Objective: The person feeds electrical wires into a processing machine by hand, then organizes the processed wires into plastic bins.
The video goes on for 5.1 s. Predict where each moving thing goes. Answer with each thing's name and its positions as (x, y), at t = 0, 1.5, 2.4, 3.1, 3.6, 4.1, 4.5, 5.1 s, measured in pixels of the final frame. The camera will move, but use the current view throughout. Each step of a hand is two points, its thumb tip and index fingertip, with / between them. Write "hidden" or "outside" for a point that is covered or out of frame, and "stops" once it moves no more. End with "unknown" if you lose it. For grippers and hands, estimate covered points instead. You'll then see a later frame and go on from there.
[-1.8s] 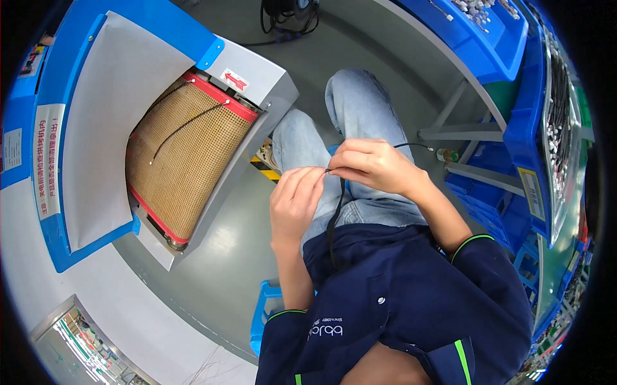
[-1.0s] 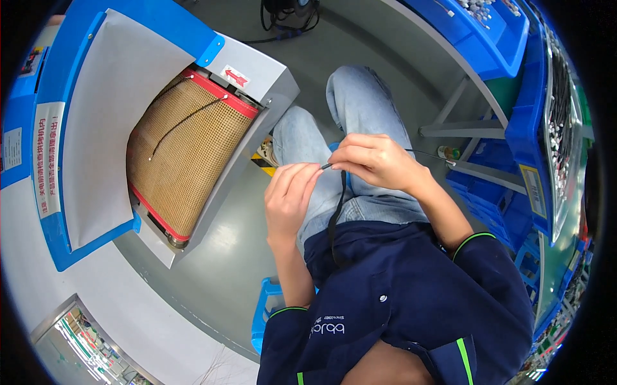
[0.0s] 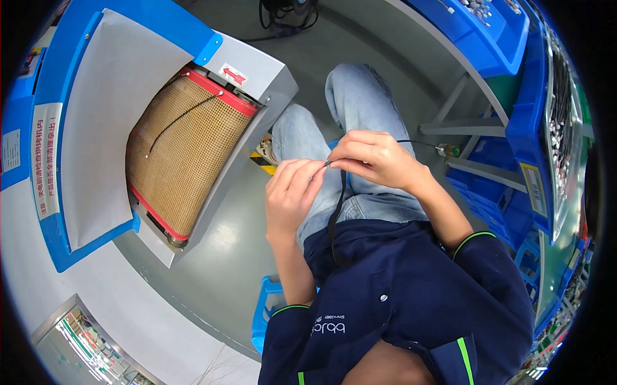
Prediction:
black wire with white connectors: (371, 148) (363, 149) (345, 149) (325, 149) (313, 148) (308, 154) (306, 163) (298, 153)
left hand: (319, 167)/(317, 161) (313, 174)/(312, 170) (295, 179)/(294, 176) (269, 189)/(266, 186) (246, 199)/(242, 197) (241, 206)/(237, 205) (237, 210)/(233, 209) (220, 204)/(215, 203)
right hand: (337, 166)/(336, 157) (345, 167)/(345, 159) (357, 157)/(352, 151) (374, 142)/(379, 136) (393, 132)/(394, 125) (392, 140)/(396, 133) (390, 155)/(393, 148) (369, 143)/(374, 137)

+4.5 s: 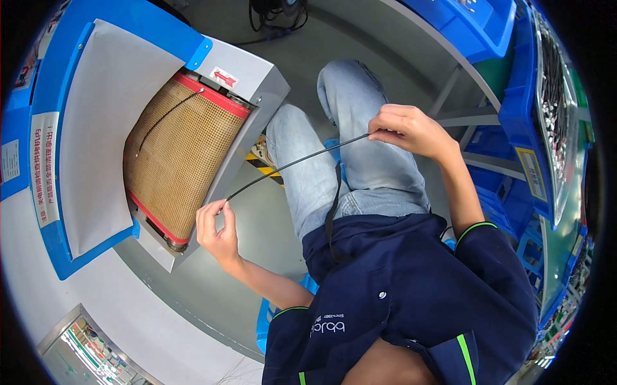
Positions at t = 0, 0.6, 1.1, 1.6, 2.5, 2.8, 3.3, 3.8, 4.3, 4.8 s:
black wire with white connectors: (299, 160) (283, 151) (162, 142) (150, 136) (177, 117) stops
black wire with white connectors: hidden hidden hidden hidden hidden hidden hidden (418, 122) (430, 112) (378, 109)
left hand: (226, 203)/(221, 202) (209, 199)/(204, 197) (119, 184)/(119, 183) (109, 183)/(103, 178) (321, 198)/(322, 184) (317, 199)/(320, 185) (314, 190)/(311, 172) (337, 181)/(336, 180) (375, 148)/(374, 150) (328, 146)/(322, 140)
right hand: (373, 138)/(375, 131) (349, 127)/(354, 120) (177, 117)/(179, 110) (158, 113)/(157, 101) unknown

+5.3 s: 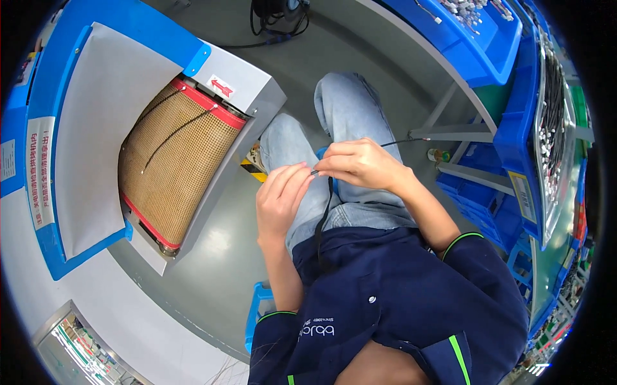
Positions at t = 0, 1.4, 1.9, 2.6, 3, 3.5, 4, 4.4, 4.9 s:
black wire with white connectors: (366, 151) (353, 154) (346, 157) (298, 158) (294, 158) (294, 160) (291, 164) (238, 151) (171, 141)
left hand: (309, 175)/(305, 168) (297, 181)/(295, 177) (291, 183)/(288, 178) (227, 204)/(222, 202) unknown
right hand: (326, 175)/(322, 167) (322, 175)/(317, 167) (322, 178)/(316, 169) (361, 142)/(360, 135) (363, 142)/(363, 137) (359, 147)/(362, 142) (351, 150)/(354, 144) (267, 143)/(265, 137) (168, 131)/(167, 126)

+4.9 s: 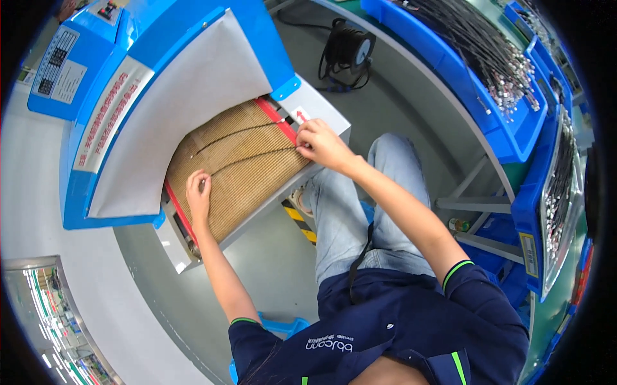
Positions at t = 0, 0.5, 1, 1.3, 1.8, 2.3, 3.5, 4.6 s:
black wire with white connectors: (254, 157) (272, 155) stops
black wire with white connectors: hidden hidden (503, 50) (525, 59) (444, 195) (431, 207) (423, 217) (418, 214)
left hand: (208, 178)/(206, 177) (241, 204)/(233, 192) (339, 235)/(339, 225) (343, 236)/(344, 225) (377, 210)/(375, 195) (394, 223)/(391, 222) (389, 223)/(391, 218) (386, 223)/(389, 220)
right hand: (301, 148)/(302, 144) (437, 68)/(437, 59) (521, 68)/(524, 66) (543, 75)/(544, 69) (453, 198)/(451, 193) (411, 222)/(408, 218) (402, 222)/(401, 217) (403, 222)/(402, 217)

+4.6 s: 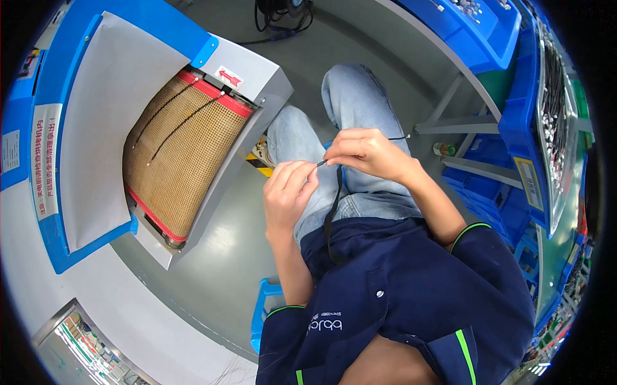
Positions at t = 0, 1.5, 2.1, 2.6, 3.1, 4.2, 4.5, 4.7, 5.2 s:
black wire with white connectors: (355, 147) (355, 148) (337, 138) (311, 145) (307, 145) (308, 153) (289, 155) (244, 148) (163, 144)
left hand: (310, 169)/(310, 164) (312, 168)/(310, 162) (276, 175)/(273, 172) (242, 189)/(237, 187) (236, 192)/(232, 191) (236, 194)/(232, 193) (222, 193)/(218, 192) (190, 190)/(186, 188) (134, 179)/(133, 178)
right hand: (331, 164)/(329, 157) (334, 161)/(333, 153) (354, 138)/(353, 130) (370, 127)/(369, 121) (373, 123)/(372, 116) (375, 134)/(375, 130) (357, 134)/(357, 130) (308, 125)/(309, 122) (196, 118)/(195, 114)

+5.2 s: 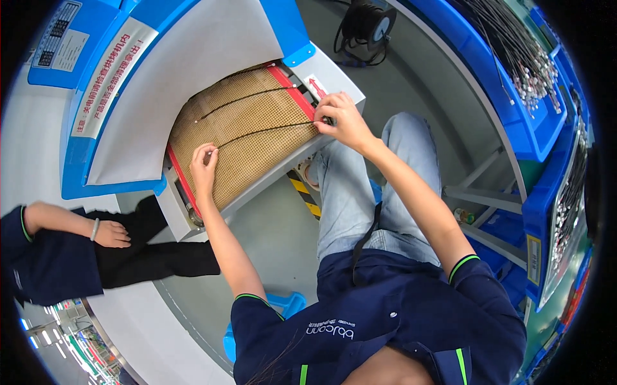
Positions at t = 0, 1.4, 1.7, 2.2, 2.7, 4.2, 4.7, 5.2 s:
blue plastic bin of black wires: (501, 63) (501, 63) (501, 63) (501, 63) (501, 63) (512, 60) stops

